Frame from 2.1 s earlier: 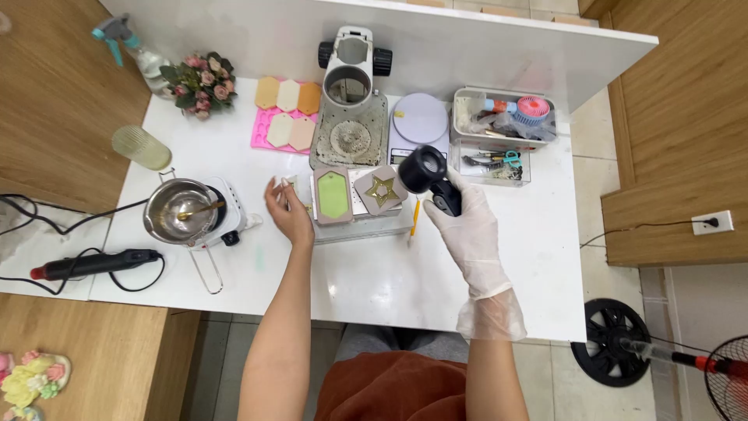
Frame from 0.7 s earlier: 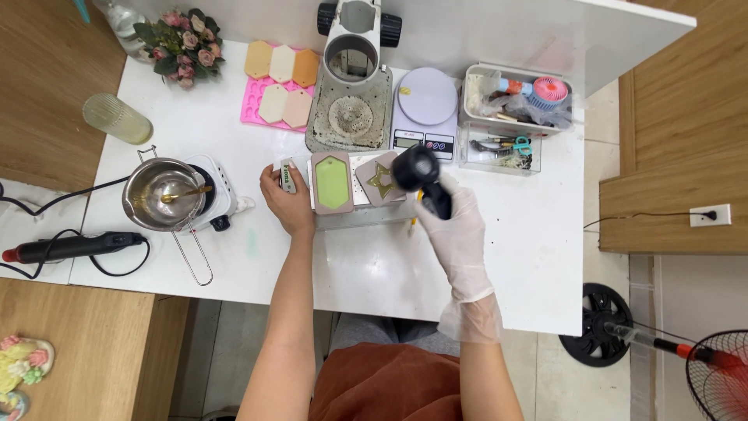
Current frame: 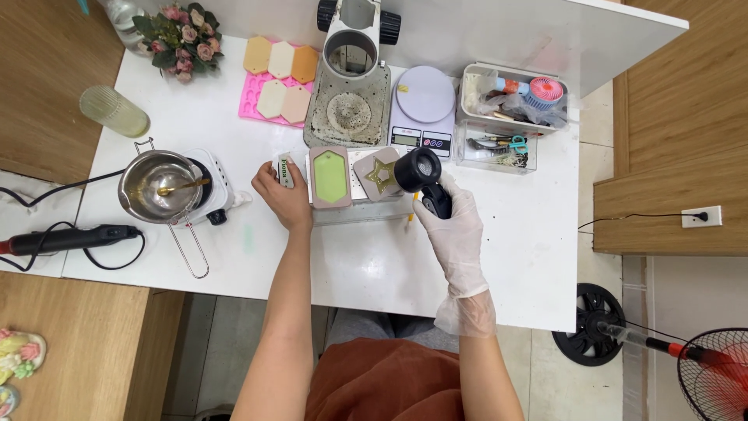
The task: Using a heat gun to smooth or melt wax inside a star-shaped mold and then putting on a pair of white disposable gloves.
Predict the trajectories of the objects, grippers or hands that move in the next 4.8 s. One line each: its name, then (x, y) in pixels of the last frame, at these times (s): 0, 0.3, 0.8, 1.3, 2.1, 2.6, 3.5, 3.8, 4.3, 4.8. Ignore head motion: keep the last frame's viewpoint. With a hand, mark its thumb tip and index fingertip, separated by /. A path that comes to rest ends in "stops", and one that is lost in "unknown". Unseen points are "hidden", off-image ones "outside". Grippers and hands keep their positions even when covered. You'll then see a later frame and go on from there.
black handheld fan: (424, 179) (450, 165) (431, 175) (445, 170) (446, 179) (420, 172) (420, 152) (409, 155) (422, 156) (445, 163)
right hand: (415, 203)/(437, 173) (435, 189)/(461, 171) (423, 197)/(443, 175) (437, 191)/(454, 177) (441, 203)/(457, 183) (412, 198)/(430, 171) (410, 177)/(428, 157) (401, 179)/(418, 158) (412, 178)/(423, 164) (435, 182)/(454, 171)

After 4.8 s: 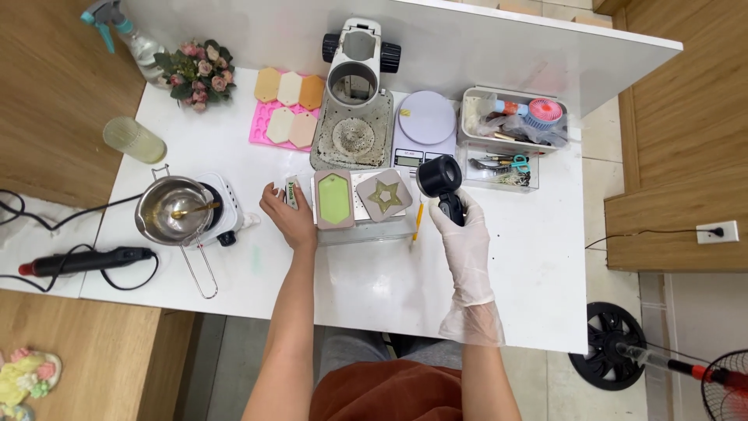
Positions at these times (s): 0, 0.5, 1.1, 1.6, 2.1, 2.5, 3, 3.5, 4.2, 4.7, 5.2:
black handheld fan: (443, 185) (452, 173) (427, 182) (440, 192) (456, 212) (431, 206) (429, 187) (452, 196) (436, 210) (439, 206) (430, 200)
left hand: (296, 188)/(273, 183) (285, 187)/(268, 176) (284, 184)/(271, 175) (287, 188)/(279, 182) (285, 189)/(277, 182) (287, 192)/(279, 186) (287, 194)/(278, 188) (288, 189)/(278, 186) (280, 181)/(274, 178) (281, 178)/(283, 180) (283, 171)/(289, 177)
right hand: (433, 203)/(452, 192) (438, 194)/(455, 184) (416, 201)/(439, 190) (421, 209)/(447, 203) (441, 231)/(465, 220) (419, 226)/(442, 213) (416, 208)/(442, 193) (432, 211)/(452, 208) (419, 227)/(443, 215) (421, 220)/(442, 210) (411, 218)/(433, 204)

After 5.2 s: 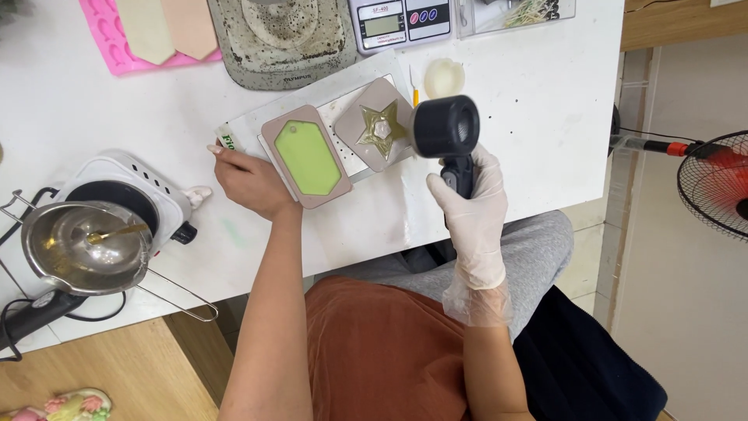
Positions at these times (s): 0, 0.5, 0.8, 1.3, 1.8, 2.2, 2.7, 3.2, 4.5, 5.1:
black handheld fan: (450, 143) (448, 136) (418, 154) (418, 146) (454, 131) (468, 161) (477, 159) (428, 164) (453, 193) (443, 157)
left hand: (216, 149)/(227, 144) (221, 148)/(209, 138) (220, 149)/(214, 139) (220, 148)/(206, 140) (221, 149)/(206, 142) (225, 149)/(214, 142) (221, 146)/(219, 141) (225, 147)/(224, 145) (232, 155)/(231, 154) (231, 154)/(223, 150)
right hand: (431, 177)/(455, 145) (430, 169)/(452, 140) (409, 190)/(426, 155) (405, 184)/(422, 152) (437, 165)/(451, 138) (448, 190)/(467, 165) (458, 187)/(475, 163) (417, 199)/(437, 163) (436, 223)/(475, 181) (430, 190)/(463, 140)

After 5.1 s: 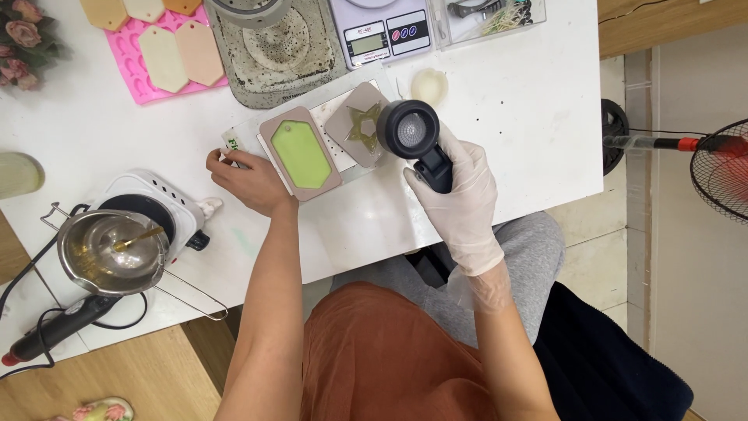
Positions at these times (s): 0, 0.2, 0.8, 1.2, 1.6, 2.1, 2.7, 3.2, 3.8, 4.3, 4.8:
black handheld fan: (416, 141) (390, 152) (421, 129) (447, 119) (450, 130) (464, 127) (424, 131) (410, 133) (404, 138) (416, 144) (412, 145)
left hand: (226, 152)/(220, 150) (226, 152)/(220, 149) (226, 149)/(218, 151) (226, 149)/(220, 150) (227, 148)/(227, 151) (228, 149)/(230, 153) (229, 148)/(231, 151) (229, 148)/(230, 150) (229, 146)/(232, 149) (229, 149)/(228, 152) (236, 156)/(237, 160)
right hand: (407, 174)/(433, 124) (387, 188)/(405, 134) (411, 161)/(436, 118) (434, 153)/(448, 124) (442, 159)/(444, 140) (457, 148)/(450, 135) (413, 165)/(429, 135) (400, 167)/(422, 127) (394, 172)/(415, 135) (401, 176)/(427, 141) (397, 178)/(423, 142)

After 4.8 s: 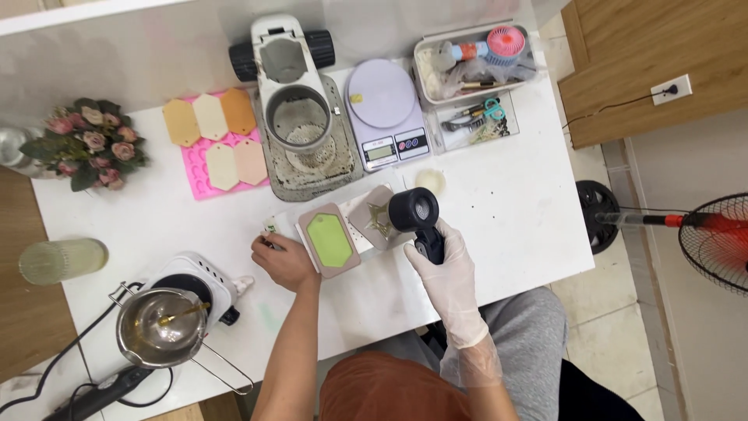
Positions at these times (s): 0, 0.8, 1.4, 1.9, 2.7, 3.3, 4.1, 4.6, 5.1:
black handheld fan: (418, 220) (418, 225) (453, 240) (456, 220) (432, 186) (432, 182) (426, 208) (428, 205) (410, 213)
right hand: (408, 248)/(428, 218) (411, 256)/(429, 220) (445, 271)/(462, 238) (452, 251)/(465, 219) (435, 213)/(441, 183) (435, 208)/(438, 182) (430, 237)/(438, 202) (432, 236)/(434, 204) (419, 244)/(418, 208)

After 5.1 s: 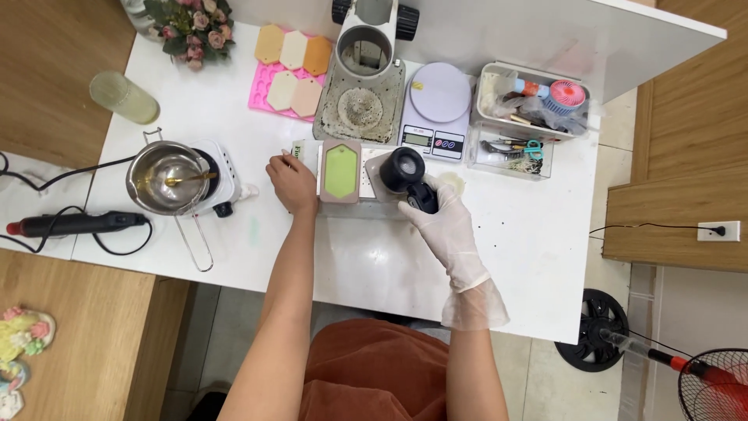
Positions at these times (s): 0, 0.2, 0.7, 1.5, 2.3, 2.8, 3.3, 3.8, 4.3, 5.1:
black handheld fan: (408, 178) (414, 170) (429, 171) (435, 173) (455, 181) (457, 184) (449, 184) (442, 187) (448, 186) (451, 185)
left hand: (285, 152)/(287, 162) (287, 153)/(289, 163) (289, 155)/(291, 164) (291, 154)/(293, 164) (260, 215)/(268, 215) (220, 216)/(231, 217) (217, 216)/(235, 213) (255, 209)/(262, 227) (344, 219)/(339, 226) (386, 245)/(387, 210)
right hand: (403, 206)/(417, 180) (405, 197)/(426, 170) (418, 198)/(438, 178) (426, 196)/(443, 178) (444, 207)/(459, 188) (445, 210)/(461, 191) (437, 210)/(454, 191) (432, 211)/(449, 191) (437, 210)/(455, 189) (440, 210)/(459, 189)

